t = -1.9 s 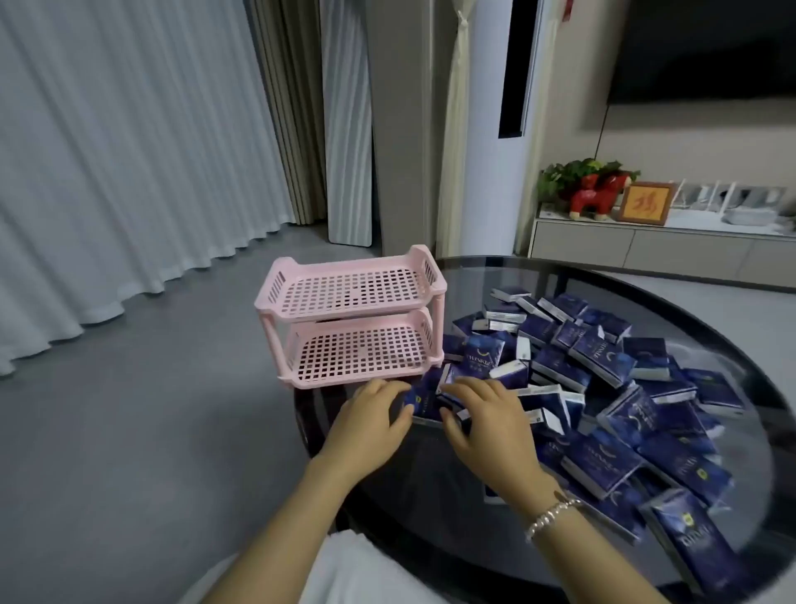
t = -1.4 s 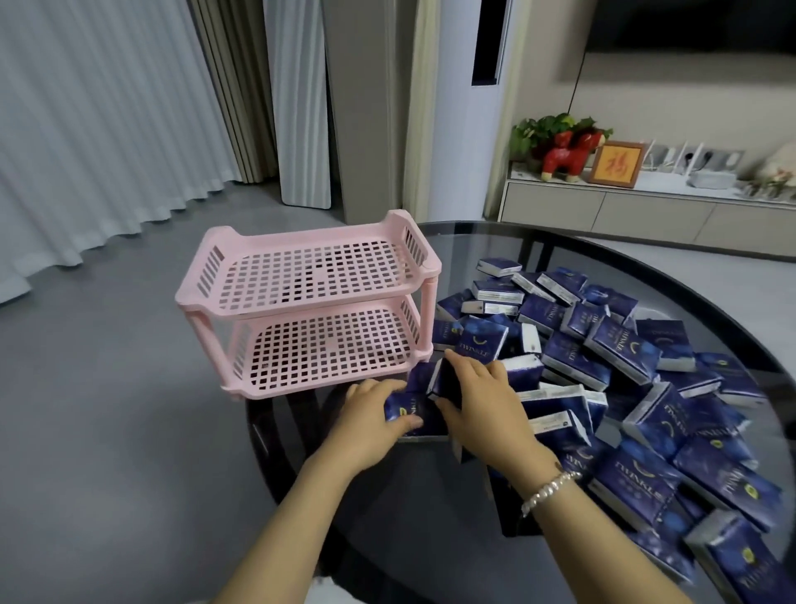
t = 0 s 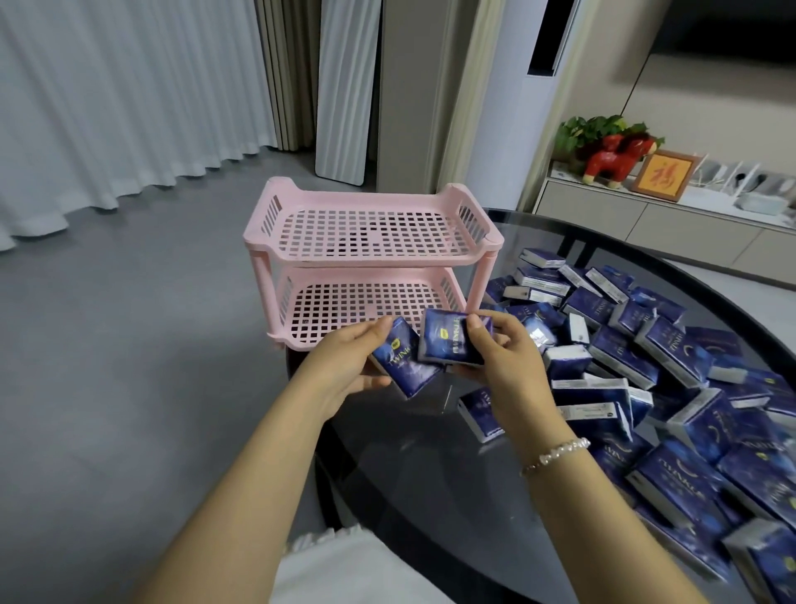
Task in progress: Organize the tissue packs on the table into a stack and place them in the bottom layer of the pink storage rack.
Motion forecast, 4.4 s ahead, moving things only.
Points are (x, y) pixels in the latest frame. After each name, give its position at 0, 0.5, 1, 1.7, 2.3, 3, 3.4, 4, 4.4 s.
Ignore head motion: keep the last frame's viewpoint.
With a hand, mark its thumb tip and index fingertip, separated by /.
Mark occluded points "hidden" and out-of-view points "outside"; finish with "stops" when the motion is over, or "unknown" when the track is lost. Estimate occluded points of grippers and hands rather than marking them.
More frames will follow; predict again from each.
blue tissue pack: (405, 360) (410, 378) (395, 409) (381, 399) (407, 380) (412, 357) (410, 349) (418, 263) hidden
blue tissue pack: (453, 339) (433, 361) (422, 401) (408, 394) (416, 380) (415, 374) (414, 358) (419, 270) hidden
blue tissue pack: (483, 415) (485, 416) (488, 416) (471, 419) (447, 386) (424, 412) (424, 396) (425, 297) (427, 284)
left hand: (392, 313)/(404, 322) (429, 346)/(425, 340) (416, 380)/(408, 378) (403, 371)/(389, 359) (435, 366)/(430, 347) (415, 419)/(402, 357) (430, 416)/(398, 335) (428, 306)/(416, 268) (430, 288)/(422, 266)
right hand: (467, 316)/(465, 313) (449, 353)/(462, 380) (483, 416)/(493, 392) (466, 410)/(462, 370) (444, 364)/(441, 348) (427, 427)/(416, 358) (432, 401)/(418, 354) (453, 306)/(459, 309) (457, 306)/(459, 309)

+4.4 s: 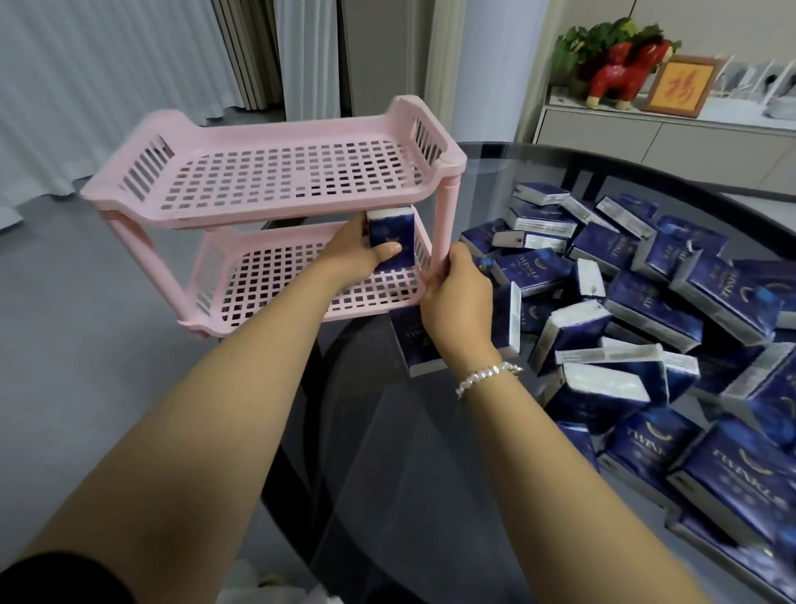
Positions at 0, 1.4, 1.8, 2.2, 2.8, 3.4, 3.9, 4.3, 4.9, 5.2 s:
blue tissue pack: (417, 342) (421, 373) (359, 476) (358, 452) (415, 531) (492, 579) (449, 550) outside (453, 600) (465, 575)
blue tissue pack: (506, 320) (495, 408) (473, 459) (482, 413) (452, 451) (489, 459) (449, 439) (443, 517) (445, 518) (456, 505)
blue tissue pack: (595, 399) hidden hidden hidden hidden (571, 426) (543, 406) (491, 401) (440, 376) (442, 373)
blue tissue pack: (616, 364) (616, 364) (616, 364) (616, 364) (616, 364) (616, 364) (601, 369) (589, 373) (573, 379) (585, 368)
left hand: (400, 244)/(389, 218) (437, 367)/(408, 326) (403, 435)/(342, 382) (374, 374)/(338, 347) (433, 379)/(456, 369) (464, 394)/(463, 386) (432, 382)/(400, 325) (423, 368)/(455, 342) (452, 378)/(454, 340) (446, 367)/(455, 350)
right hand: (430, 264)/(434, 267) (472, 382)/(476, 332) (442, 449)/(453, 382) (460, 380)/(472, 330) (447, 373)/(454, 327) (569, 434)/(606, 391) (579, 397)/(602, 371) (502, 373)/(502, 337) (569, 326)/(558, 312) (608, 383)/(611, 343)

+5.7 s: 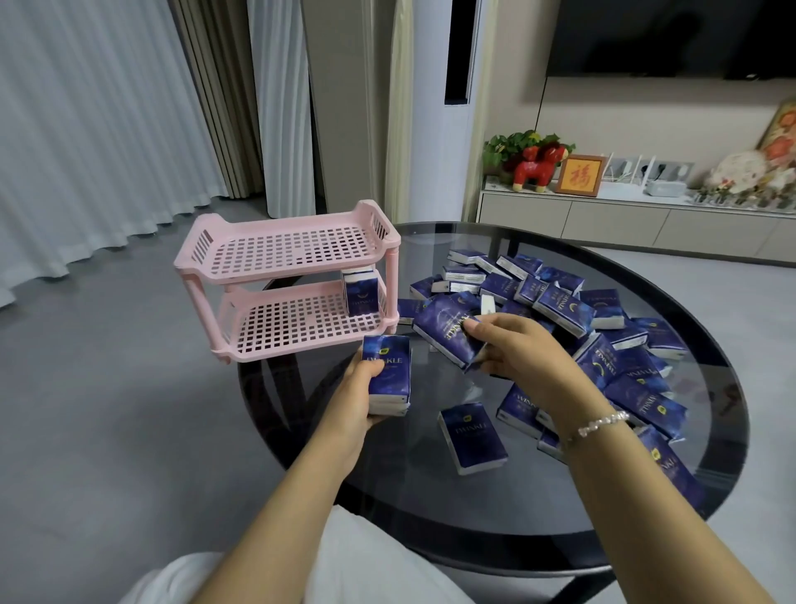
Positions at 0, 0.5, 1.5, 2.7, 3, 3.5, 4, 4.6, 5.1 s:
blue tissue pack: (387, 412) (385, 410) (365, 340) (361, 282) hidden hidden hidden hidden hidden
blue tissue pack: (388, 405) (386, 402) (369, 353) (362, 288) hidden hidden hidden hidden hidden
blue tissue pack: (388, 367) (388, 367) (372, 366) (363, 294) (364, 285) (364, 278) (362, 289) stops
blue tissue pack: (450, 330) (430, 356) (377, 396) (365, 322) (365, 311) (364, 307) (366, 309) stops
left hand: (382, 363)/(390, 352) (381, 346)/(373, 321) (383, 412)/(341, 331) (372, 332)/(347, 284) (368, 320)/(344, 286) (369, 310)/(355, 271) (377, 312)/(351, 267) (372, 313)/(355, 282) (376, 322)/(356, 291)
right hand: (462, 323)/(461, 332) (434, 330)/(436, 319) (392, 410)/(379, 332) (393, 296)/(386, 286) (394, 294)/(386, 289) (395, 295)/(383, 284) (390, 294)/(387, 284) (384, 309)/(376, 290) (382, 311)/(378, 290)

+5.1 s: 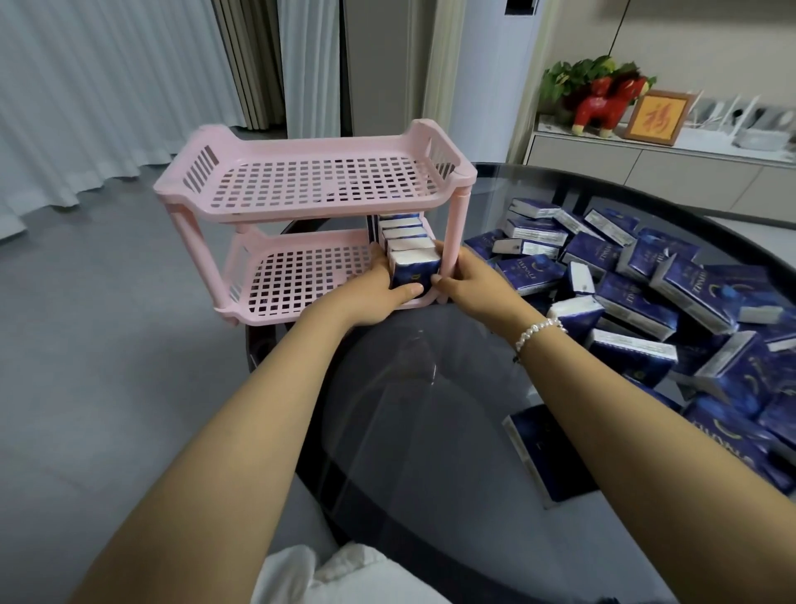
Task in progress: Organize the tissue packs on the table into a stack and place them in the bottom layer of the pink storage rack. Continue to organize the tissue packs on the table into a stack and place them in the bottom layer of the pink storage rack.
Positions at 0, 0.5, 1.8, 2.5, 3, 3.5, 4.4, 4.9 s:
blue tissue pack: (410, 244) (419, 272) stops
blue tissue pack: (415, 270) (424, 303) stops
blue tissue pack: (551, 455) (551, 455) (568, 464) (558, 433) (542, 424) (552, 439) (627, 473) (580, 457)
blue tissue pack: hidden hidden (734, 451) (709, 436) (683, 436) (603, 443) (682, 480) (630, 462)
blue tissue pack: outside outside outside outside outside outside outside (768, 518)
left hand: (422, 288)/(395, 244) (385, 314)/(372, 307) (570, 449)/(571, 437) (556, 422)/(566, 410) (546, 412)/(538, 378) (602, 448)/(593, 394) (696, 491)/(642, 430) (643, 470)/(600, 409)
right hand: (432, 275)/(427, 246) (433, 289)/(440, 262) (573, 462)/(588, 408) (674, 432)/(736, 397) (677, 415)/(698, 388) (602, 417)/(610, 346) outside (788, 518)/outside

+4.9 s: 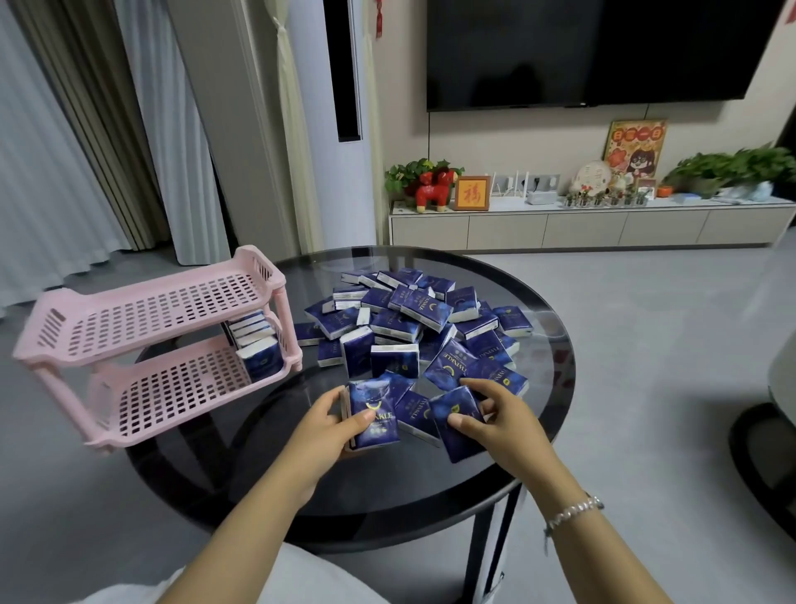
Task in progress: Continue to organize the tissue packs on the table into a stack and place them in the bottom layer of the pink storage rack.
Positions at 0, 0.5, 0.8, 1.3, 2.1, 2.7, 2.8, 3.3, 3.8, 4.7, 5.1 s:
blue tissue pack: (348, 420) (316, 410) (304, 414) (303, 388) (219, 357) (202, 337) (206, 331) hidden hidden hidden hidden
blue tissue pack: (372, 412) (332, 408) (310, 413) (307, 402) (224, 363) (207, 342) (209, 336) hidden hidden hidden hidden
blue tissue pack: (459, 423) (374, 406) (339, 407) (317, 428) (237, 394) (218, 366) (220, 359) (216, 345) stops
left hand: (375, 413)/(363, 390) (344, 411)/(323, 365) (344, 420)/(332, 386) (314, 443)/(289, 377) (243, 408)/(217, 364) (221, 373)/(190, 344) (225, 366)/(194, 339) (220, 350)/(196, 331) (221, 350)/(202, 329) (258, 358)/(261, 352) (375, 379)/(374, 383)
right hand: (446, 414)/(457, 379) (374, 391)/(375, 380) (334, 397)/(338, 393) (315, 439)/(313, 381) (250, 378)/(250, 346) (287, 339)/(288, 336) (288, 339)/(287, 338) (288, 339)/(286, 332) (287, 341)/(283, 336) (314, 350)/(318, 339) (403, 384)/(403, 373)

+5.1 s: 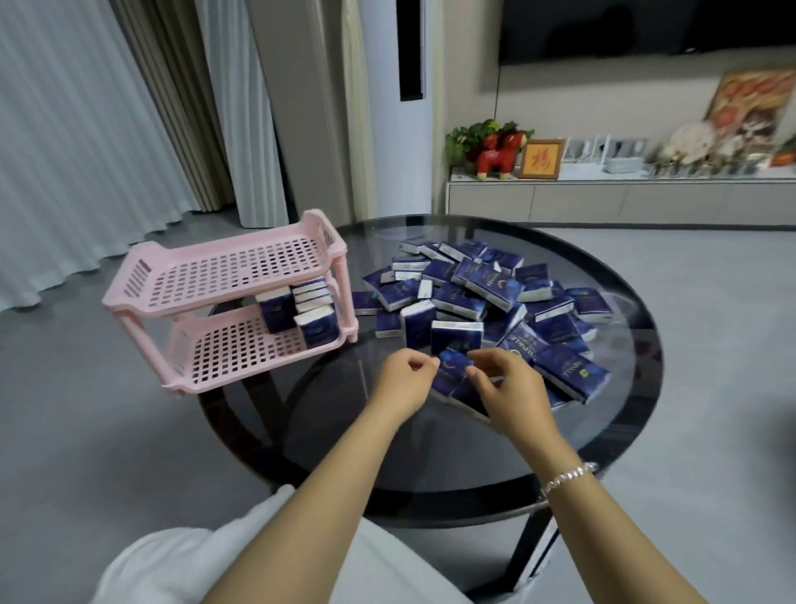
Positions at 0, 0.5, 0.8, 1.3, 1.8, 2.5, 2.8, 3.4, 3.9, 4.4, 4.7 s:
blue tissue pack: (450, 371) (437, 376) (423, 365) (435, 364) (437, 381) (461, 401) (462, 403) (454, 421) (445, 410) (445, 406) (438, 406)
blue tissue pack: (473, 396) (477, 397) (491, 383) (495, 357) (453, 361) (464, 368) (464, 370) (457, 393) (447, 403) (446, 399) (440, 400)
blue tissue pack: (571, 372) (571, 372) (571, 372) (571, 372) (571, 372) (566, 368) (560, 375) (489, 383) (455, 367) (453, 364) (447, 367)
blue tissue pack: (542, 394) (542, 394) (542, 394) (542, 394) (542, 394) (542, 394) (542, 394) hidden hidden (546, 396) (517, 413)
left hand: (435, 356)/(434, 360) (446, 382)/(424, 366) (431, 362)/(419, 344) (418, 350)/(426, 333) (448, 354)/(455, 340) (461, 359)/(460, 355) (465, 359)/(462, 354) (453, 350)/(464, 330) (453, 352)/(431, 328) (447, 349)/(427, 325) (443, 353)/(418, 324)
right hand: (467, 364)/(466, 352) (475, 400)/(495, 378) (493, 382)/(494, 364) (505, 340)/(497, 315) (469, 332)/(458, 327) (568, 363)/(592, 349) (559, 367)/(575, 354) (493, 352)/(489, 337) (512, 337)/(504, 343) (526, 392)/(560, 399) (511, 402)/(527, 387)

